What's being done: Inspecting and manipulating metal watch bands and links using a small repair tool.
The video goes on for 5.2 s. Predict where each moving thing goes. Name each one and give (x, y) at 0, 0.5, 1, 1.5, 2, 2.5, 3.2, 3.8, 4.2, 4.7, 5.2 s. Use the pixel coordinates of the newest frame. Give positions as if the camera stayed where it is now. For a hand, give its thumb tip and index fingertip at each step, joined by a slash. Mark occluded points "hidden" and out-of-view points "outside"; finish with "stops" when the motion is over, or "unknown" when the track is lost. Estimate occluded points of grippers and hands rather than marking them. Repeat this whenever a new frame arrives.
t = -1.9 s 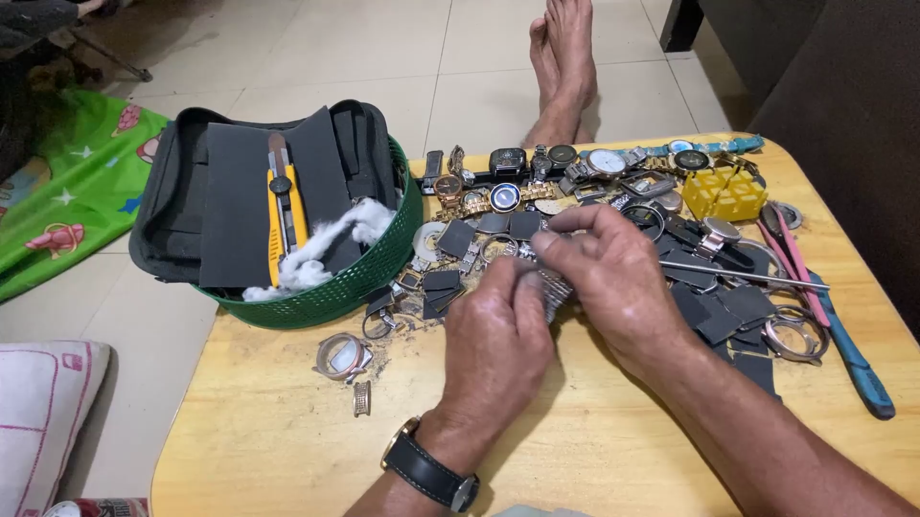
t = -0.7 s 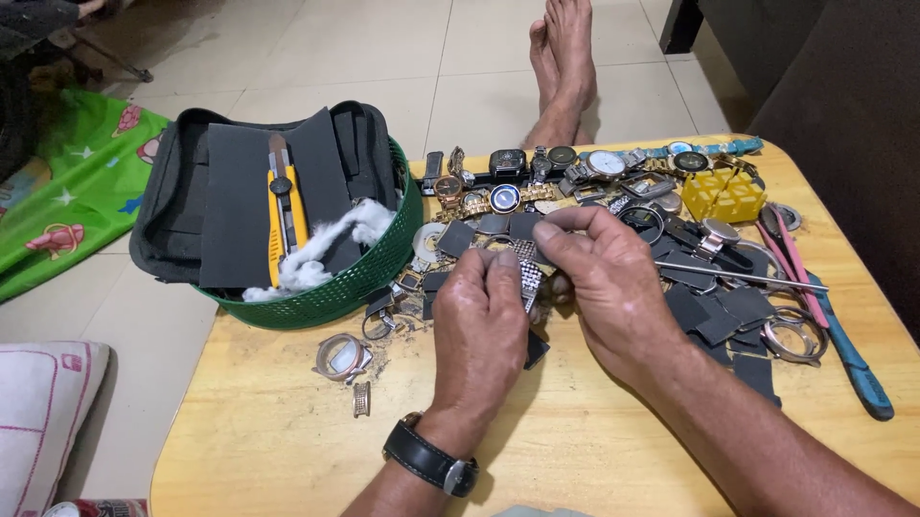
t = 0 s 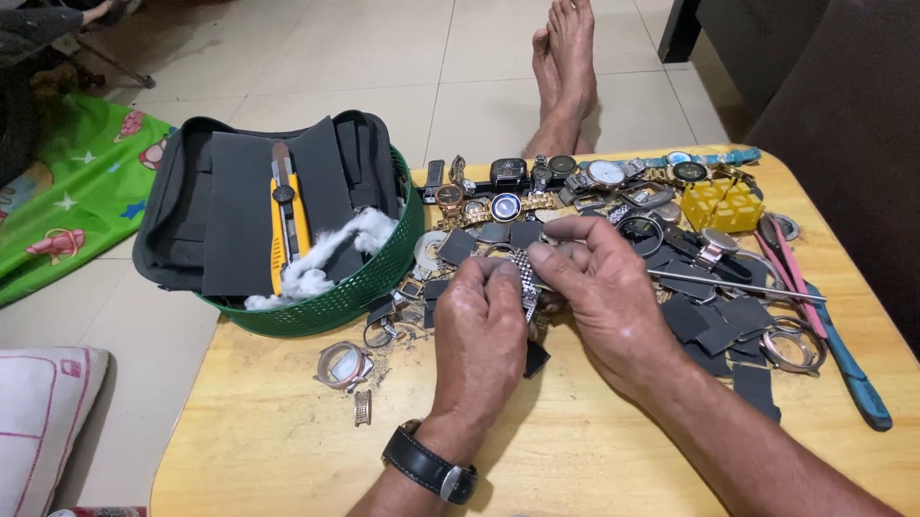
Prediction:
silver metal link watch band: (526, 280) (530, 285) (544, 290) (541, 291) (538, 284) (526, 278) (527, 278) (538, 290) (555, 295) (537, 288) (541, 284)
left hand: (500, 274)/(524, 277) (500, 274)/(530, 276) (518, 289)/(539, 280) (518, 285)/(536, 280) (515, 283)/(531, 273) (500, 270)/(521, 276) (502, 268)/(526, 282) (508, 275)/(534, 279) (531, 288)/(555, 293) (508, 276)/(530, 276) (512, 276)/(533, 278)
right hand: (536, 250)/(546, 228) (522, 262)/(534, 235) (527, 255)/(533, 231) (529, 260)/(538, 234) (542, 249)/(553, 230) (535, 251)/(549, 228) (534, 255)/(549, 228) (535, 249)/(545, 235) (533, 244)/(541, 229) (533, 258)/(545, 233) (544, 244)/(557, 232)

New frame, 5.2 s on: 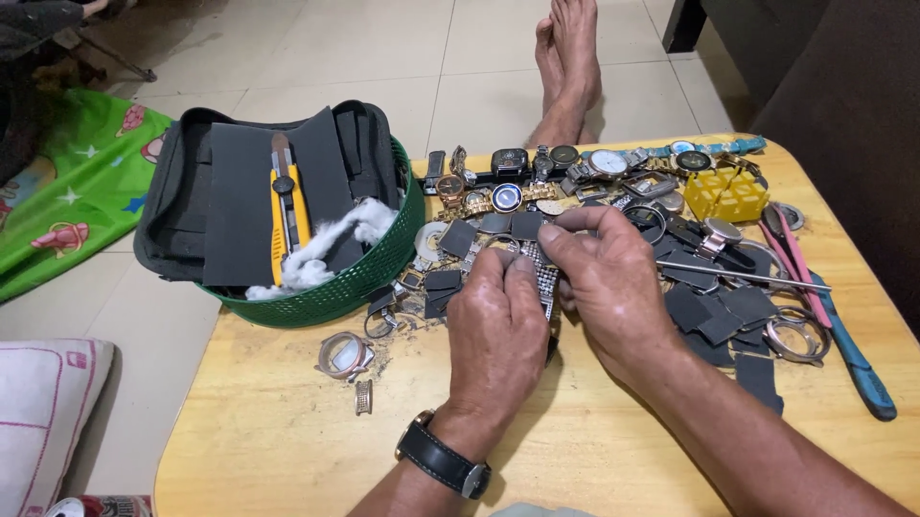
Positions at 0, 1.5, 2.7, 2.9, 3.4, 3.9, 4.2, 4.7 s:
silver metal link watch band: (543, 276) (564, 284) (552, 280) (556, 274) (530, 265) (532, 272) stops
left hand: (514, 268)/(536, 270) (549, 277)/(557, 286) (542, 283)/(547, 293) (542, 280)/(546, 282) (517, 261)/(523, 253) (518, 254)/(528, 270) (524, 265)/(533, 267) (518, 257)/(534, 258)
right hand: (546, 236)/(560, 224) (547, 239)/(550, 225) (553, 249)/(555, 225) (565, 233)/(570, 216) (551, 242)/(552, 227) (546, 246)/(550, 227) (551, 245)/(557, 224) (547, 229)/(554, 221)

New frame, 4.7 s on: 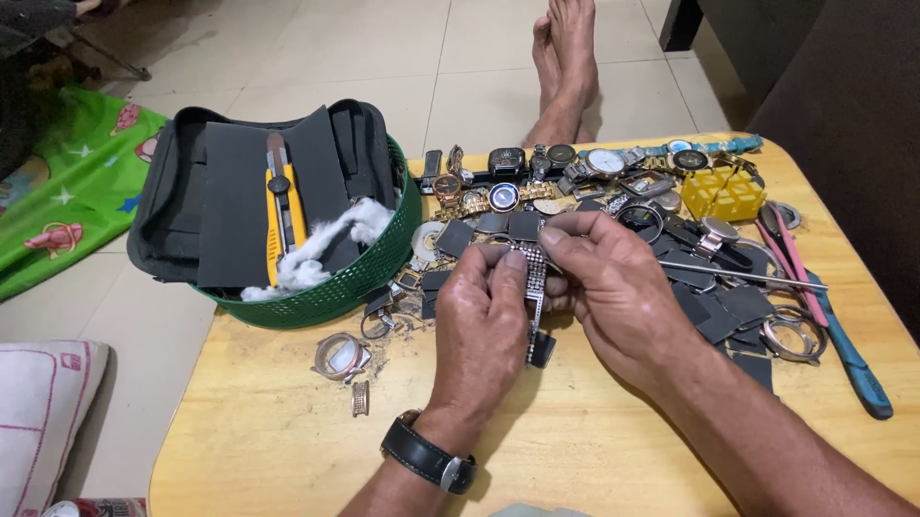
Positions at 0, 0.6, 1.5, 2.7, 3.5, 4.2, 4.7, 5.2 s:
silver metal link watch band: (533, 273) (548, 291) (534, 278) (519, 269) (516, 263) (514, 266) (513, 265) (520, 275)
small dark sandpaper piece: hidden hidden hidden (540, 275) (535, 272) (520, 271) (516, 276) hidden
left hand: (514, 258)/(532, 260) (527, 278)/(545, 280) (509, 262)/(527, 271) (493, 257)/(519, 264) (490, 251)/(512, 257) (492, 252)/(514, 261) (487, 252)/(513, 262) (494, 259)/(522, 268)
right hand: (544, 230)/(551, 221) (535, 248)/(539, 235) (540, 243)/(551, 217) (536, 233)/(531, 228) (538, 248)/(544, 223) (524, 251)/(535, 247) (519, 259)/(534, 253) (529, 247)/(540, 243)

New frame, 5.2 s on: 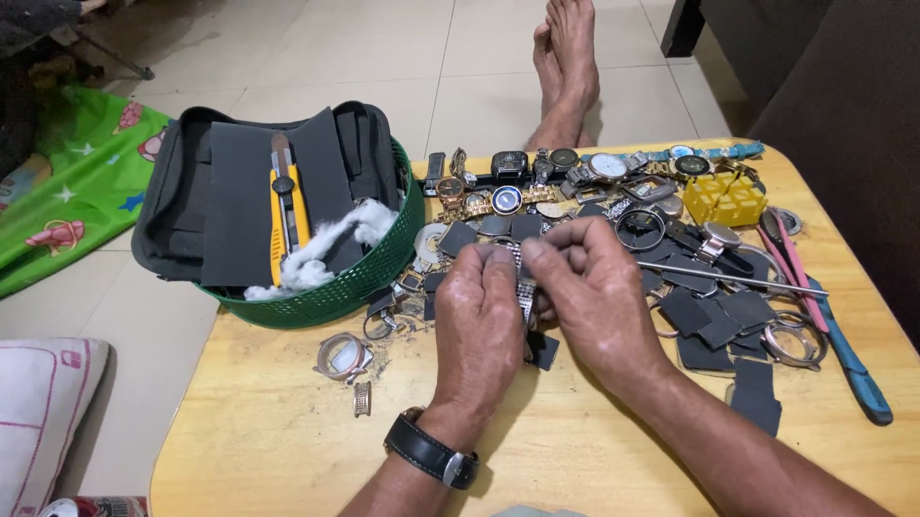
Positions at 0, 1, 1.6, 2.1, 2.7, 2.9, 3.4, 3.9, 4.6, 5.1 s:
silver metal link watch band: (522, 276) (531, 262) (556, 284) (532, 271) (560, 273) (531, 273) (539, 274) (532, 280) (537, 265) (548, 283)
small dark sandpaper piece: hidden hidden hidden hidden hidden hidden hidden (536, 262) (560, 249) (541, 255)
left hand: (496, 259)/(524, 269) (550, 292)/(515, 222) (568, 297)/(520, 222) (551, 294)/(499, 222) (560, 291)/(553, 278) (548, 291)/(549, 300) (555, 291)/(551, 295) (549, 288)/(547, 288) (535, 276)/(540, 262) (537, 273)/(544, 268)
right hand: (531, 248)/(542, 245) (543, 263)/(541, 230) (555, 240)/(566, 226) (548, 265)/(539, 233) (564, 239)/(575, 198) (543, 268)/(541, 220) (551, 250)/(554, 222) (545, 250)/(538, 236) (573, 226)/(578, 216) (554, 253)/(546, 234)

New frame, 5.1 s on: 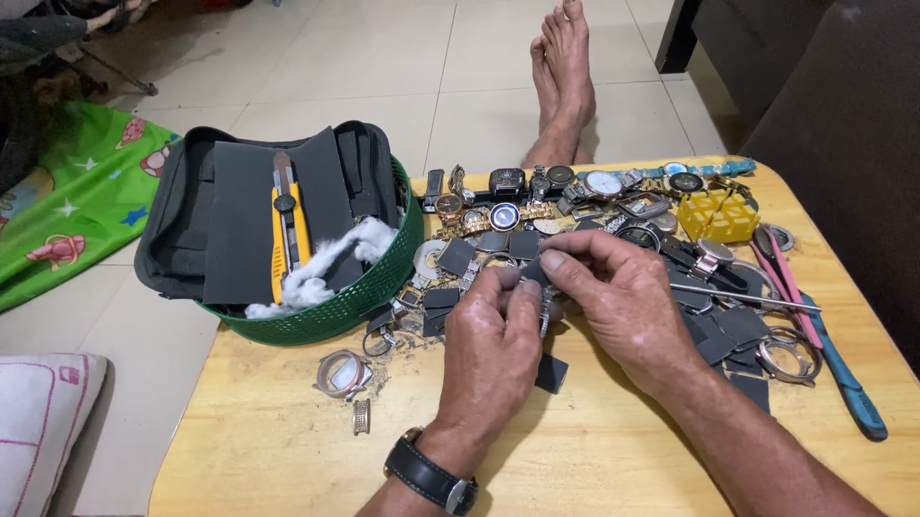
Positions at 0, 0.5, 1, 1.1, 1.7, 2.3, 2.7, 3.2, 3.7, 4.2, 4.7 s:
silver metal link watch band: (545, 302) (535, 298) (532, 301) (544, 296) (537, 303) (526, 304) (537, 304) (529, 306) (535, 300) (525, 308) (529, 301)
left hand: (534, 292)/(541, 286) (563, 307)/(563, 297) (554, 312)/(558, 315) (557, 311)/(555, 317) (560, 311)/(563, 309) (541, 312)/(552, 297) (550, 314)/(561, 300) (548, 312)/(554, 306) (551, 312)/(557, 302) (551, 313)/(558, 295) (543, 314)/(559, 290)
right hand: (550, 271)/(542, 252) (550, 267)/(551, 247) (549, 270)/(547, 244) (554, 255)/(556, 242) (551, 266)/(561, 230) (531, 275)/(529, 252) (540, 259)/(533, 252) (536, 264)/(537, 243) (539, 266)/(542, 249) (532, 258)/(539, 256) (553, 257)/(553, 238)

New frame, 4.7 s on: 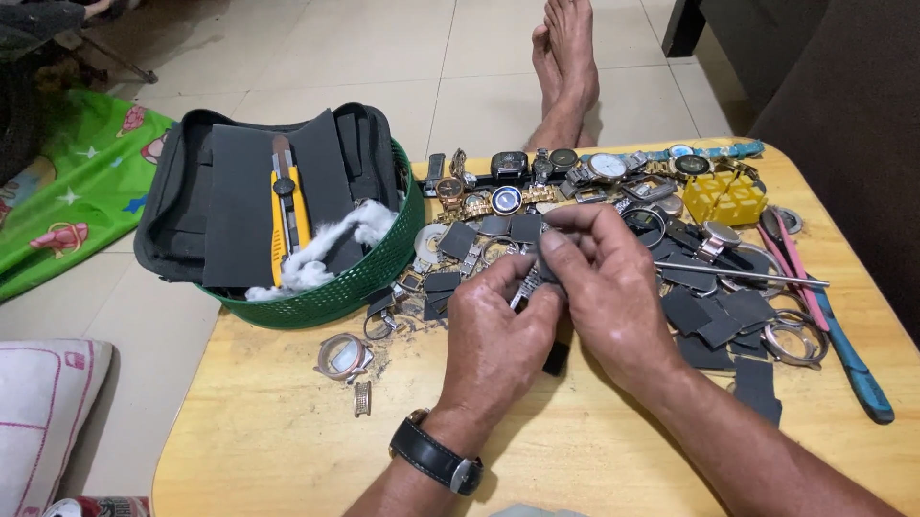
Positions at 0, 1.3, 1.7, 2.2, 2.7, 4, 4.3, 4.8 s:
silver metal link watch band: (529, 283) (522, 265) (537, 273) (530, 271) (546, 277) (553, 273) (558, 268) (554, 276)
left hand: (544, 296)/(560, 271) (504, 262)/(528, 254) (513, 263)/(542, 253) (504, 262)/(536, 257) (531, 278)/(553, 264) (536, 290)/(519, 223) (555, 288)/(558, 299) (544, 284)/(547, 303)
right hand: (554, 238)/(554, 220) (531, 245)/(544, 239) (544, 233)/(555, 228) (540, 242)/(548, 229) (532, 256)/(522, 220) (552, 238)/(558, 218) (560, 233)/(574, 214) (545, 251)/(552, 226)

